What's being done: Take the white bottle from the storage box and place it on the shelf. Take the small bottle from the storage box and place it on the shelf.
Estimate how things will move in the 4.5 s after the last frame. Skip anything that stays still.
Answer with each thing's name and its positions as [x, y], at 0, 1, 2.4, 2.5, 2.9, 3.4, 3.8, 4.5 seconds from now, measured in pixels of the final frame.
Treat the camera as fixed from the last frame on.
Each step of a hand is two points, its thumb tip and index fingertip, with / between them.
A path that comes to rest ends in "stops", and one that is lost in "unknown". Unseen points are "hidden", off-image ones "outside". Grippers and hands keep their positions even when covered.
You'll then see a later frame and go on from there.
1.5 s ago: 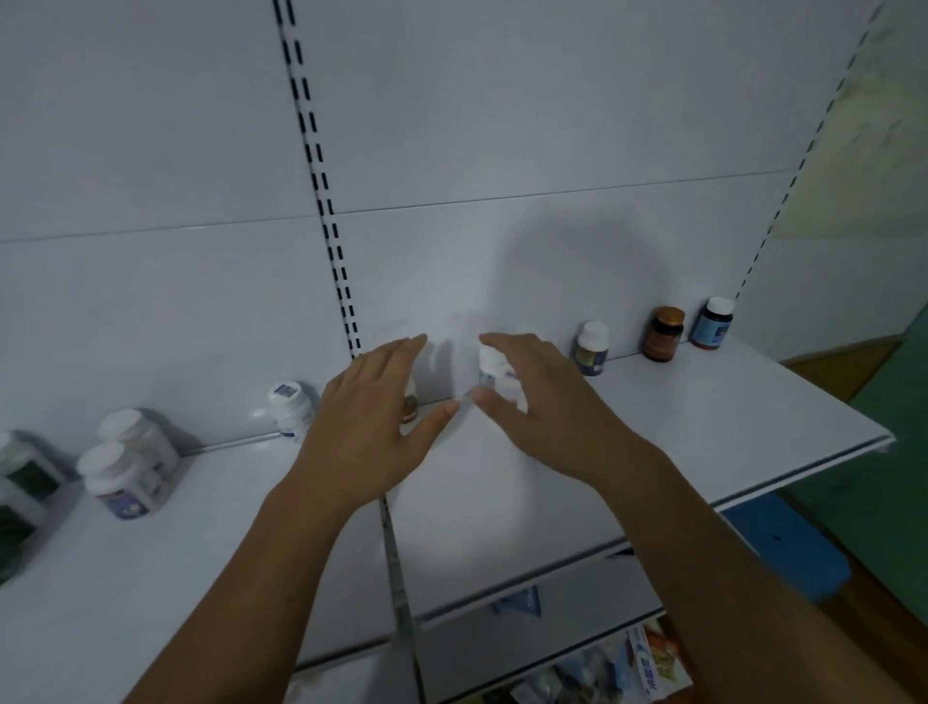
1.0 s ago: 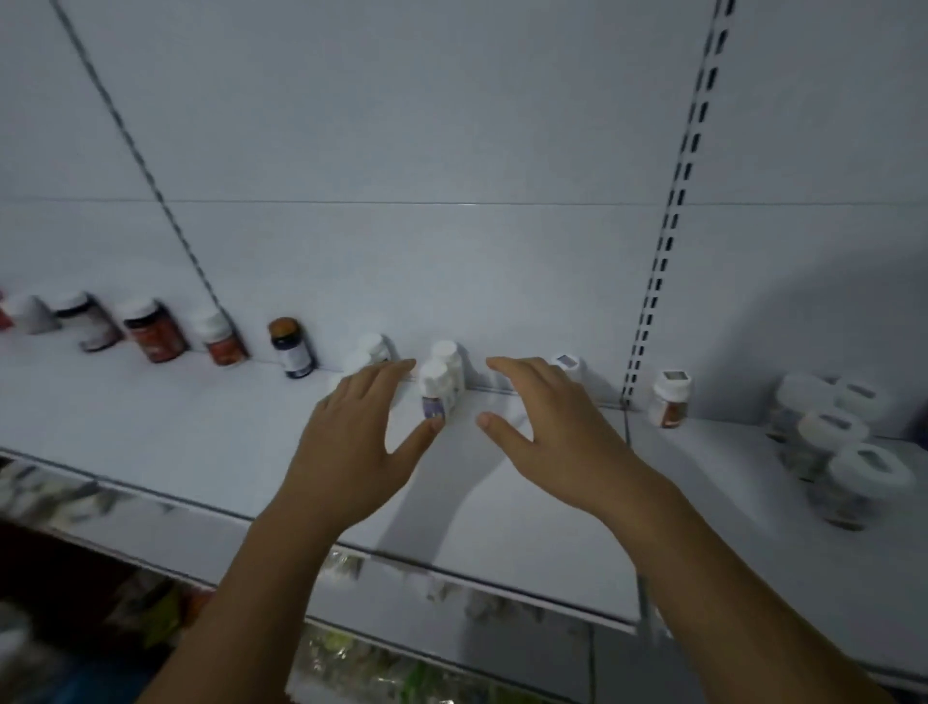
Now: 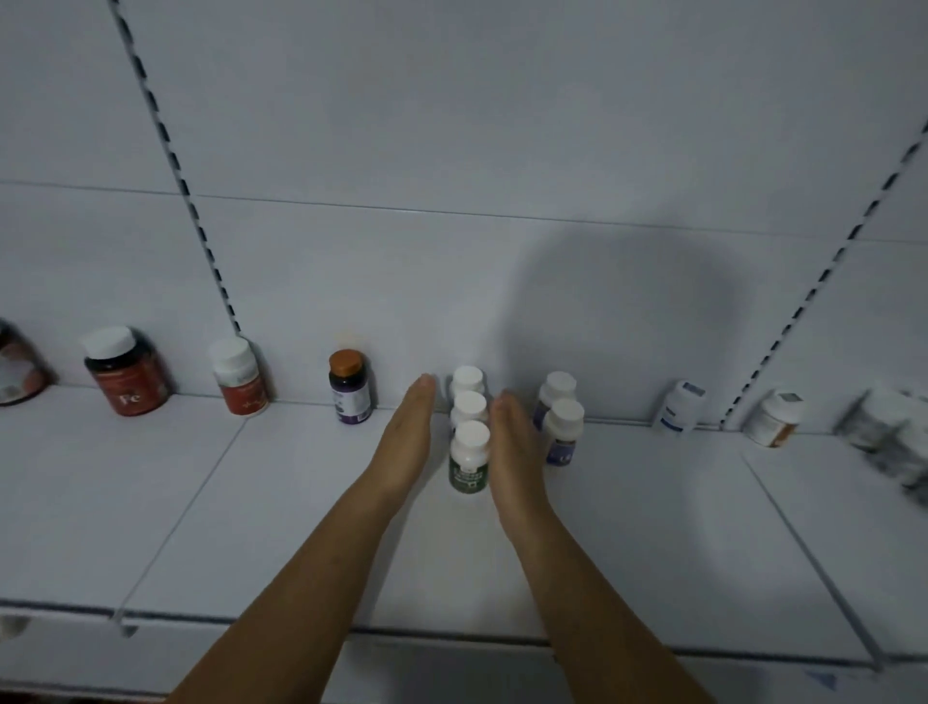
left hand: [429, 374]/[433, 372] [437, 370]/[426, 352] unknown
right hand: [492, 397]/[490, 407] [484, 384]/[490, 371] unknown

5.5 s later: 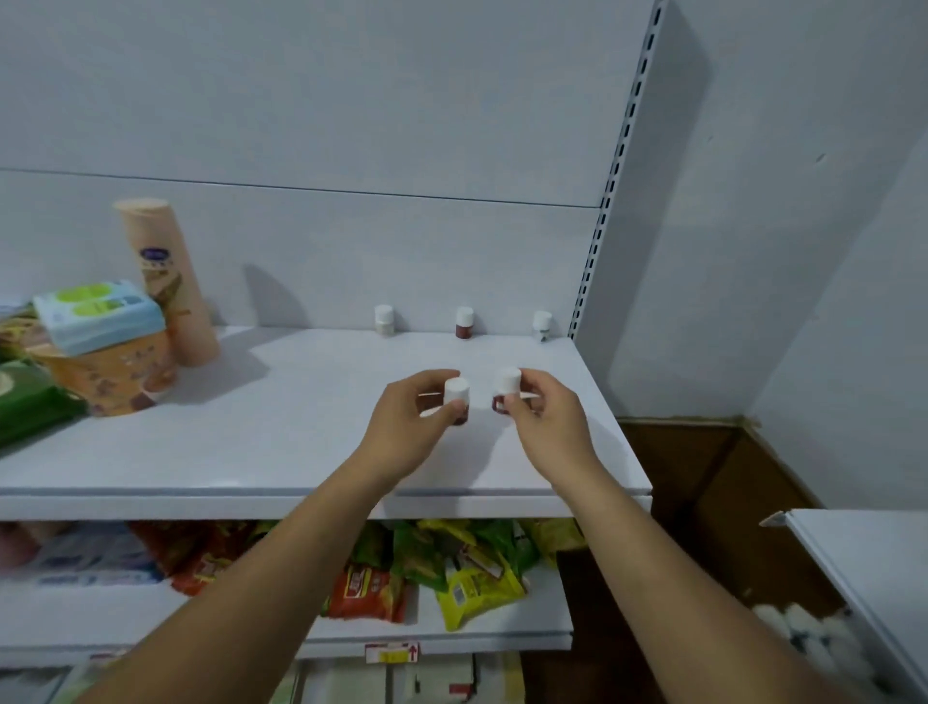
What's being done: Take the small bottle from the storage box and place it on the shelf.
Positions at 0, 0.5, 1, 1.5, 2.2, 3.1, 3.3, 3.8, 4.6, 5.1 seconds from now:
small white bottle with red label: [457, 401] [456, 345] [467, 341] stops
small white bottle with red label: [506, 390] [473, 335] [466, 325] stops
small white bottle with red label: hidden hidden hidden hidden hidden hidden hidden hidden [538, 581] [496, 465]
small white bottle with red label: hidden hidden hidden hidden hidden hidden hidden hidden [594, 589] [542, 476]
left hand: [464, 402]/[462, 377] [462, 343]/[465, 358] [462, 348]/[472, 355] [459, 347]/[466, 351] [466, 385]/[432, 333] outside outside outside [520, 585]/[535, 539] [488, 473]/[498, 428]
right hand: [508, 390]/[505, 377] [474, 337]/[473, 334] [481, 343]/[467, 346] [482, 347]/[470, 349] [477, 398]/[496, 349] outside outside outside [600, 580]/[600, 540] [533, 488]/[554, 437]

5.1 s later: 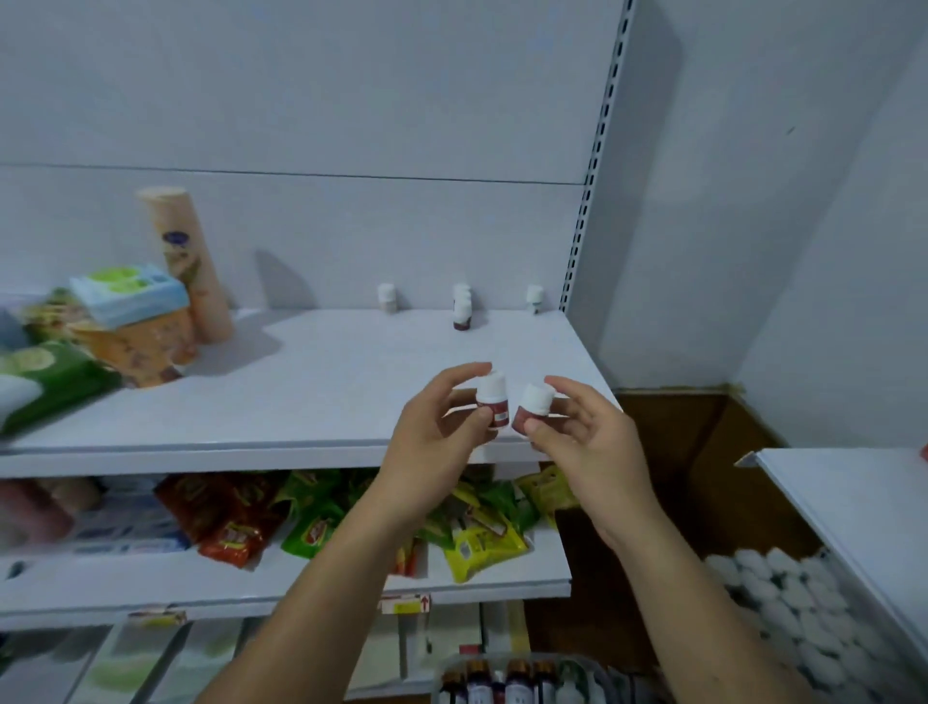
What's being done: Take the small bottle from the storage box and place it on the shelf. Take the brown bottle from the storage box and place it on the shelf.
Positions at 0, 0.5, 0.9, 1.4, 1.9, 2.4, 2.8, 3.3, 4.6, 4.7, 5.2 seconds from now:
small white bottle with red label: [493, 401] [485, 350] [481, 331] [492, 325] [486, 310] [479, 308] stops
small white bottle with red label: [532, 408] [503, 339] [495, 315] [489, 304] [480, 291] [479, 286] [480, 286] [480, 286] hidden hidden hidden
left hand: [486, 408]/[493, 370] [482, 356]/[479, 331] [481, 333]/[487, 334] [471, 341]/[481, 329] [455, 327]/[450, 308] [459, 330]/[463, 307] [458, 329]/[459, 308] [482, 321]/[458, 297] outside/[475, 649] outside/[469, 668] outside/[456, 674]
right hand: [525, 422]/[543, 379] [500, 356]/[506, 337] [498, 335]/[497, 323] [477, 332]/[488, 320] [478, 313]/[481, 312] [481, 322]/[479, 311] [480, 321]/[484, 311] [496, 328]/[518, 298] outside/[558, 662] outside/[566, 686] outside/[505, 661]

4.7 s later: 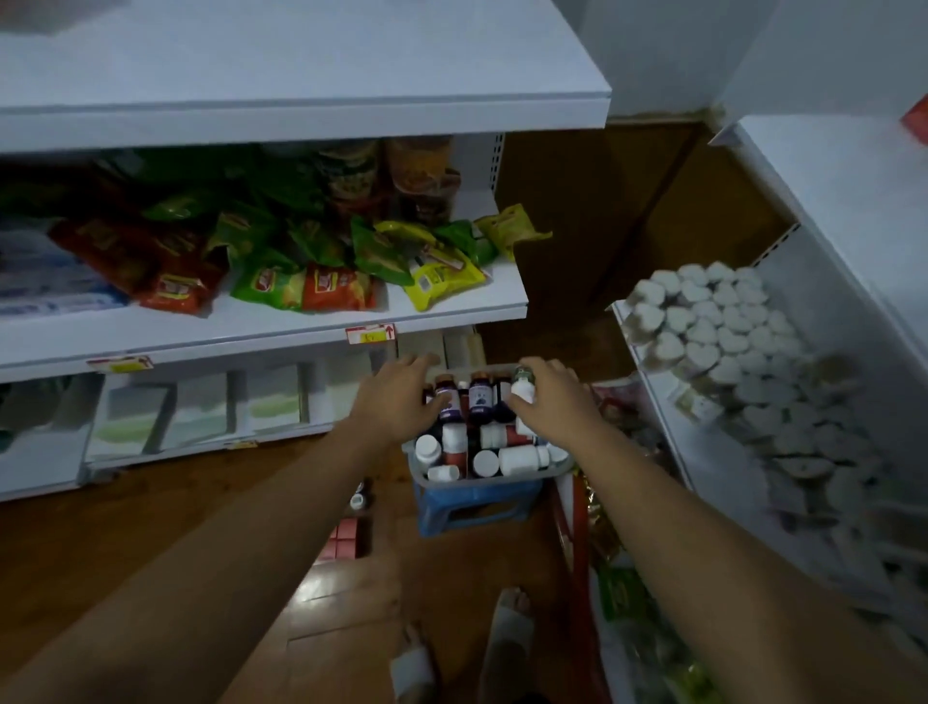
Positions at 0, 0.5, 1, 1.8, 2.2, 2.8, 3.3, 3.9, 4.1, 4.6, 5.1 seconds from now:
brown bottle with orange cap and purple label: hidden [425, 408] [424, 402] [467, 374] [568, 271] outside hidden hidden hidden hidden hidden
brown bottle with orange cap and purple label: [481, 396] [481, 396] [470, 394] [528, 350] [715, 224] outside hidden hidden hidden hidden hidden
left hand: [449, 393]/[434, 359] [427, 432]/[425, 383] [433, 429]/[432, 380] [466, 352]/[472, 347] [549, 234]/[602, 257] outside unknown
right hand: [506, 395]/[521, 362] [467, 424]/[468, 371] [468, 411]/[464, 391] [539, 369]/[536, 339] [625, 301]/[647, 302] outside unknown

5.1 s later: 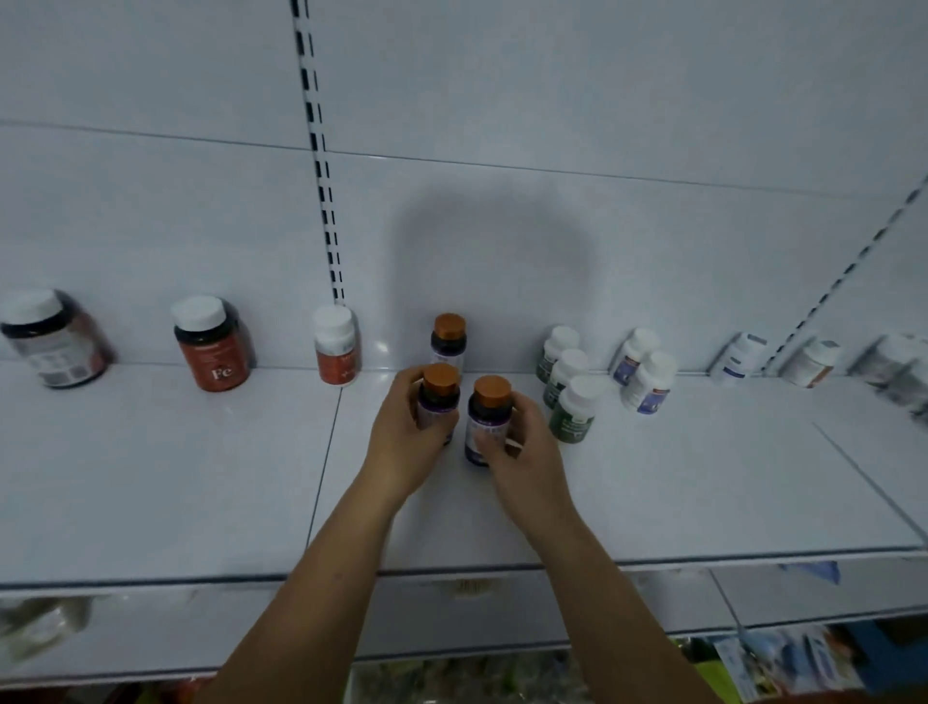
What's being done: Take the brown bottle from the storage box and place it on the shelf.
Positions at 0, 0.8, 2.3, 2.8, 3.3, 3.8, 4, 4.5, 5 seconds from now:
brown bottle with orange cap and purple label: [438, 402] [454, 363] [451, 355] stops
brown bottle with orange cap and purple label: [489, 421] [453, 408] stops
left hand: [451, 416]/[438, 375] [426, 365]/[445, 351] outside/[127, 681] unknown
right hand: [480, 431]/[495, 393] [473, 412]/[454, 376] outside/[264, 598] unknown

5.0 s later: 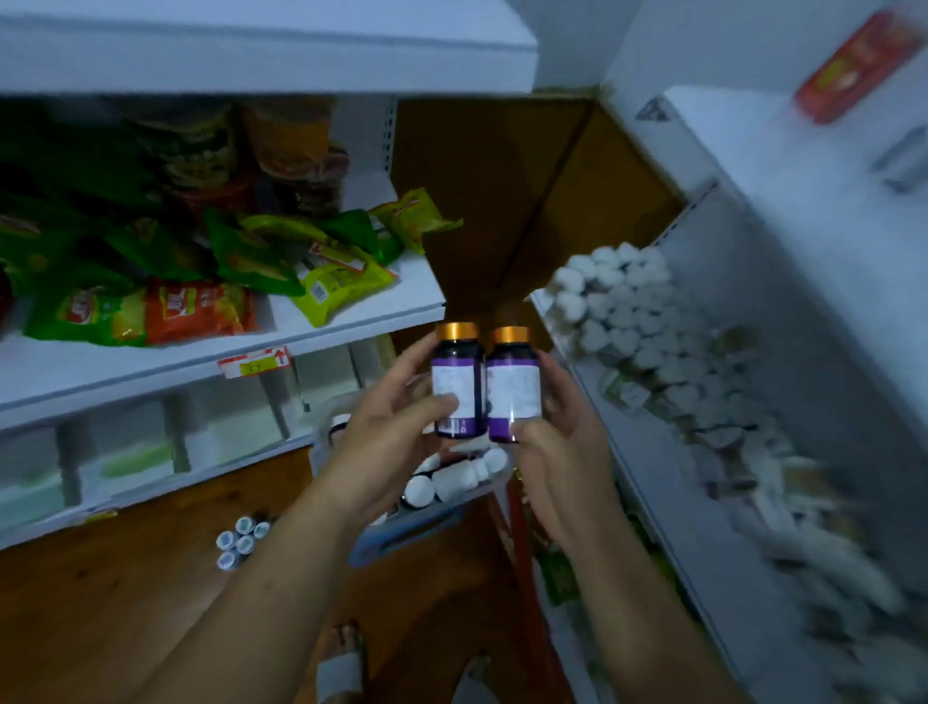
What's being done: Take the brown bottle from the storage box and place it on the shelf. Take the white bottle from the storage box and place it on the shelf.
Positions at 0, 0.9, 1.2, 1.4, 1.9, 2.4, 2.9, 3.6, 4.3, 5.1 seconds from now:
brown bottle with orange cap and purple label: [458, 380] hidden outside outside outside outside outside outside hidden hidden
brown bottle with orange cap and purple label: [512, 385] outside outside outside outside outside outside hidden hidden hidden

